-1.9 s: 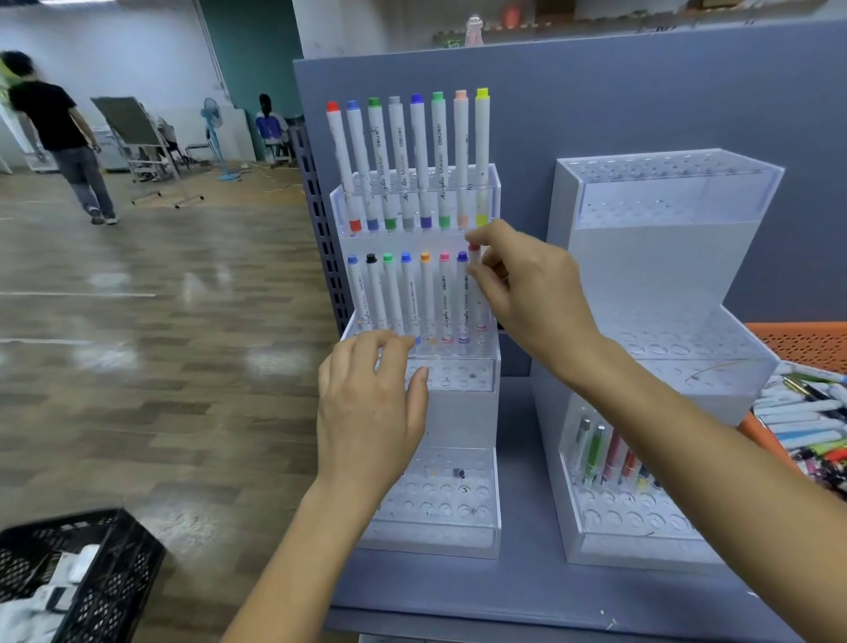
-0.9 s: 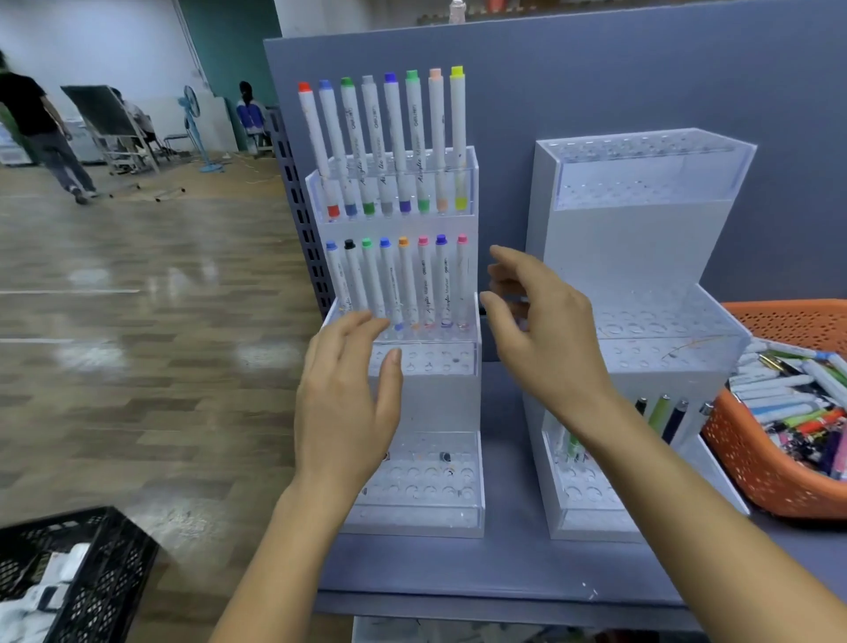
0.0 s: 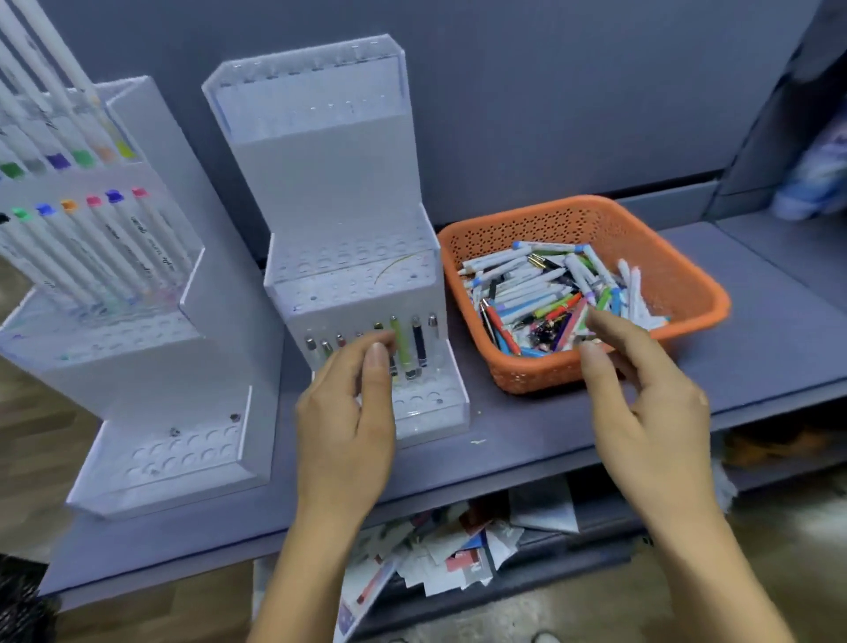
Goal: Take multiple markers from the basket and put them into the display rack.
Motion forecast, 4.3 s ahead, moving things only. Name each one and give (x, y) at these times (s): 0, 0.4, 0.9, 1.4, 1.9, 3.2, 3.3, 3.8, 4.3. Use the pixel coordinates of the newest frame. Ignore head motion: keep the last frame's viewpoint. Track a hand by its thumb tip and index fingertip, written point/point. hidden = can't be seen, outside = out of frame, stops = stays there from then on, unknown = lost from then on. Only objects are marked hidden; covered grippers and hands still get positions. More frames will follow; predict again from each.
white marker with mint cap: hidden hidden hidden hidden hidden hidden hidden (529, 259) (543, 232)
white marker with dark gray cap: hidden hidden hidden hidden (506, 222) (499, 210) (492, 206) hidden hidden
white marker with lavender cap: hidden hidden hidden hidden hidden (505, 222) (500, 218) (516, 238) (525, 230)
left hand: (371, 348)/(400, 330) (543, 319)/(533, 297) (520, 305)/(514, 298) (518, 283)/(508, 264) (510, 238)/(499, 240) (514, 225)/(511, 234) (508, 220)/(507, 238) (515, 252)/(510, 238) (550, 250)/(546, 259)
right hand: (589, 345)/(582, 307) (623, 302)/(619, 278) (583, 259)/(551, 243) (583, 257)/(562, 255) (544, 287)/(517, 262) (535, 235)/(524, 219) (540, 294)/(537, 280) (537, 264)/(539, 262) (539, 240)/(542, 207)

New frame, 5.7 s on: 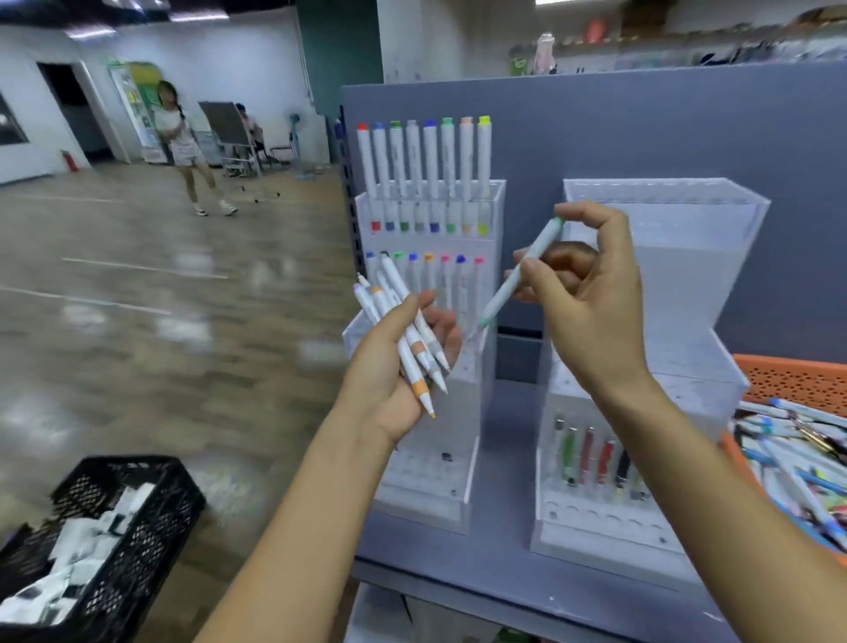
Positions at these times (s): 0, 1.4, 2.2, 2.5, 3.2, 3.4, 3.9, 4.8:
white marker with mint cap: (519, 274) (326, 287) (301, 283) stops
white marker with gray cap: (416, 318) (330, 322) (376, 255) (372, 268) (376, 291) (375, 296) (370, 294) (359, 289)
white marker with tan cap: (412, 339) (264, 322) (269, 346) (274, 346) (278, 319) (273, 322) (277, 317) (342, 298)
white marker with orange cap: (401, 351) (280, 351) (283, 366) (288, 375) (298, 351) (289, 348) (291, 349) (296, 331)
white marker with lavender cap: hidden (290, 314) (293, 344) (300, 347) (312, 346) (306, 334) (313, 328) (309, 353)
left hand: (419, 294)/(440, 294) (333, 306)/(356, 307) (319, 319)/(333, 328) (337, 333)/(345, 331) (334, 309)/(351, 313) (326, 301)/(345, 310) (349, 307)/(365, 320) (331, 312)/(351, 313)
right hand: (525, 257)/(558, 215) (359, 266)/(364, 243) (382, 231)/(387, 196) (376, 246)/(377, 213) (376, 271)/(379, 244) (379, 270)/(380, 256) (356, 277)/(361, 245) (386, 270)/(399, 258)

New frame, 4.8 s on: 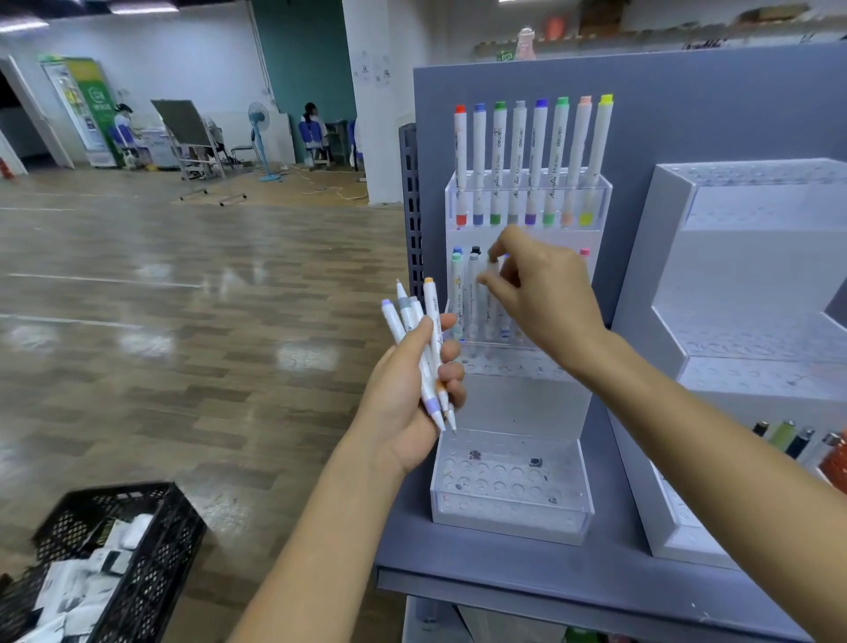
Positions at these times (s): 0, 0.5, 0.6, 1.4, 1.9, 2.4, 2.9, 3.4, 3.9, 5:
white marker with orange cap: (434, 341) (477, 338) (493, 312) (513, 270) (511, 294) stops
white marker with gray cap: hidden hidden hidden (450, 343) (478, 322) (552, 253) (525, 300) stops
white marker with dark gray cap: (410, 321) (449, 321) (452, 341) (434, 319) (458, 314) (452, 302) (473, 318) (508, 342) (577, 239) (546, 297)
white marker with lavender cap: (413, 363) (441, 365) (439, 364) (430, 362) (448, 354) (446, 348) (459, 358) (490, 317) (478, 330) (610, 232)
left hand: (433, 317)/(458, 316) (478, 322)/(501, 321) (474, 319)/(497, 315) (460, 322)/(483, 317) (479, 318)/(504, 326) (473, 312)/(495, 321) (481, 320)/(508, 321) (510, 321)/(529, 347) (485, 304)/(510, 309) (502, 335)/(493, 321)
right hand: (482, 268)/(494, 254) (485, 295)/(479, 262) (503, 274)/(506, 241) (510, 243)/(518, 220) (504, 264)/(511, 228) (560, 227)/(573, 202) (521, 266)/(528, 256) (529, 313)/(510, 310) (562, 267)/(593, 184) (626, 211)/(644, 177)

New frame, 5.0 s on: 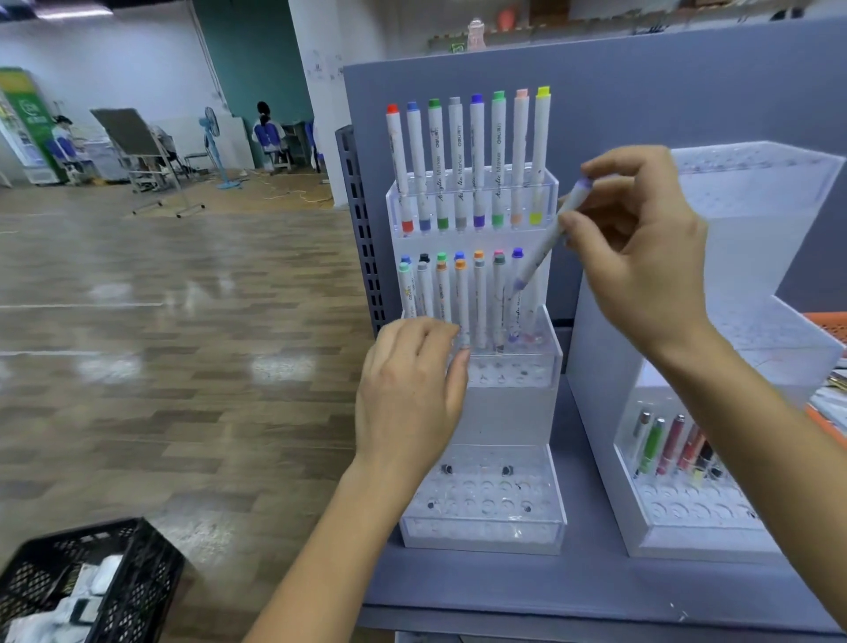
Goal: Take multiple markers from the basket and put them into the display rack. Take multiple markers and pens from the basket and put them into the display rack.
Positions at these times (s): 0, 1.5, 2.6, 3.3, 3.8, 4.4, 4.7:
white marker with lavender cap: (552, 236) (517, 302) stops
left hand: (457, 348)/(449, 332) (454, 357)/(471, 339) outside outside outside outside outside
right hand: (571, 210)/(586, 173) (706, 368)/(701, 330) outside outside outside outside outside

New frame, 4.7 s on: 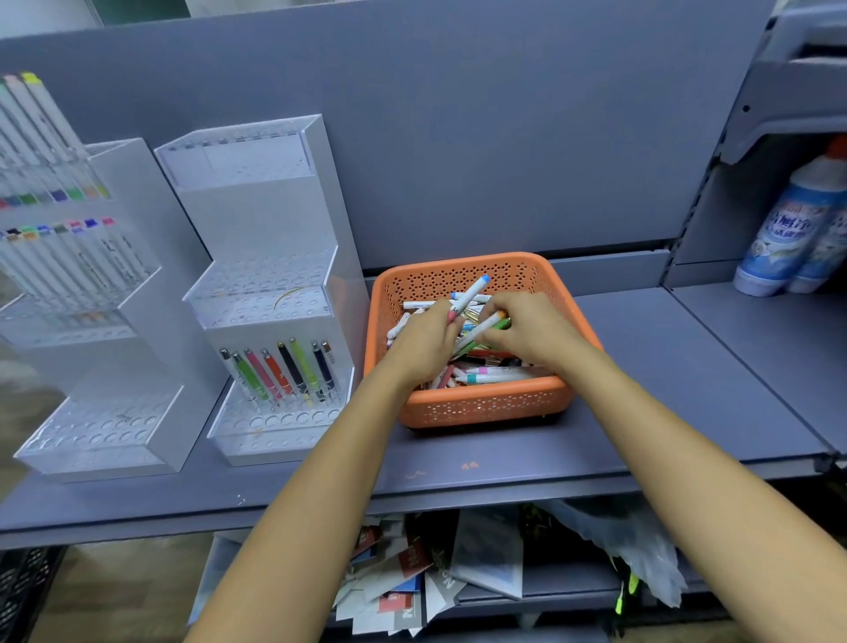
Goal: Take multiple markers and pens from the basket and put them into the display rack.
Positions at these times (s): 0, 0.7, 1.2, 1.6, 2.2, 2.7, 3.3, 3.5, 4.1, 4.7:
white marker with pink cap: (499, 378) (480, 372) (490, 292) (470, 317) (332, 342) (109, 386) (30, 252) (48, 225) (87, 266) hidden
white marker with teal cap: (494, 371) (473, 375) (473, 288) (457, 326) (305, 353) (47, 401) outside outside outside outside
white marker with bright orange cap: (480, 329) (447, 302) (419, 281) (439, 336) (294, 308) (107, 352) outside outside outside outside
white marker with blue cap: (470, 294) (432, 269) (403, 268) (414, 287) (262, 280) (81, 314) outside outside outside outside
green pen: hidden (442, 290) (411, 274) (421, 292) (282, 306) (90, 348) outside outside outside outside
bunch of pink and green pens: (453, 317) (424, 297) (406, 292) (424, 346) (286, 343) (85, 381) outside outside outside outside
left hand: (460, 315)/(448, 327) (450, 295)/(431, 304) (432, 282)/(438, 288) (457, 299)/(478, 305) (328, 313)/(342, 313) (121, 354)/(148, 366) outside/(14, 326) (2, 316)/(4, 326) outside outside
right hand: (481, 333)/(485, 326) (495, 375)/(489, 369) (479, 291)/(472, 292) (483, 325)/(447, 313) (367, 313)/(359, 287) (122, 341)/(127, 314) (54, 217)/(53, 191) (62, 196)/(73, 171) (93, 223)/(104, 210) outside

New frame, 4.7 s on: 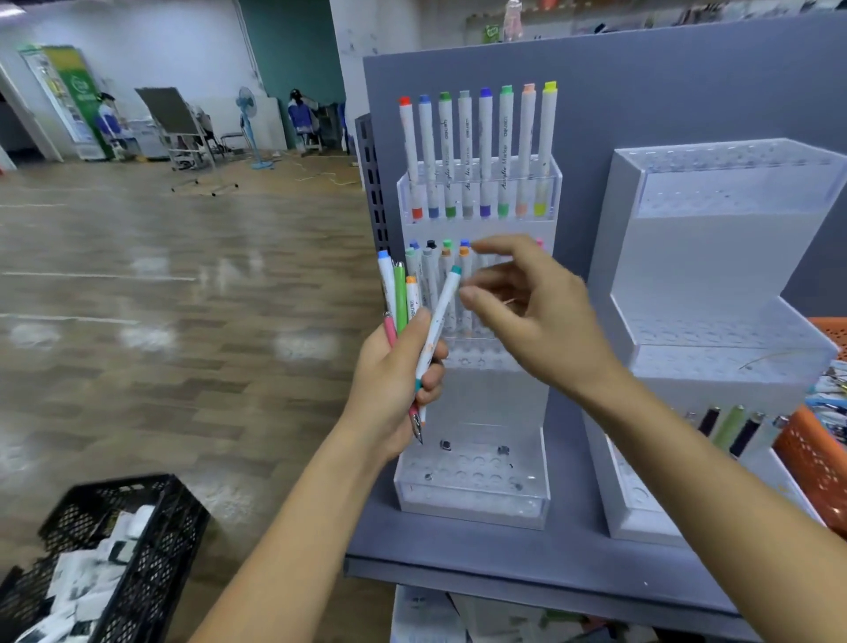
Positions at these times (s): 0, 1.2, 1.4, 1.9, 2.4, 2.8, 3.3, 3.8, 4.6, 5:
white marker with teal cap: (437, 329) (413, 300) stops
white marker with bright orange cap: (413, 302) (379, 345) (385, 341) (450, 250) (429, 302) stops
white marker with blue cap: (388, 285) (350, 305) (357, 302) (360, 305) (367, 304) (390, 313) (461, 249) (450, 276) (449, 298) (449, 298)
green pen: (401, 300) (360, 304) (369, 303) (369, 308) (387, 328) (407, 341) (397, 335) (391, 335) (465, 352) (618, 402)
bunch of pink and green pens: (396, 339) (346, 349) (348, 345) (356, 348) (360, 345) (369, 352) (372, 353) (368, 353) (432, 367) (548, 404)
left hand: (426, 306)/(431, 328) (373, 316)/(383, 331) (382, 314)/(398, 327) (379, 320)/(397, 333) (379, 319)/(399, 334) (400, 325)/(416, 341) (388, 332)/(407, 352) (383, 331)/(402, 350) (459, 344)/(479, 359) (573, 384)/(598, 405)
right hand: (467, 287)/(467, 251) (411, 250)/(411, 249) (389, 295)/(392, 270) (460, 224)/(468, 198) (414, 271)/(428, 256) (400, 271)/(402, 237) (472, 208)/(484, 193) (448, 233)/(457, 219) (479, 327)/(486, 294) (645, 377)/(676, 352)

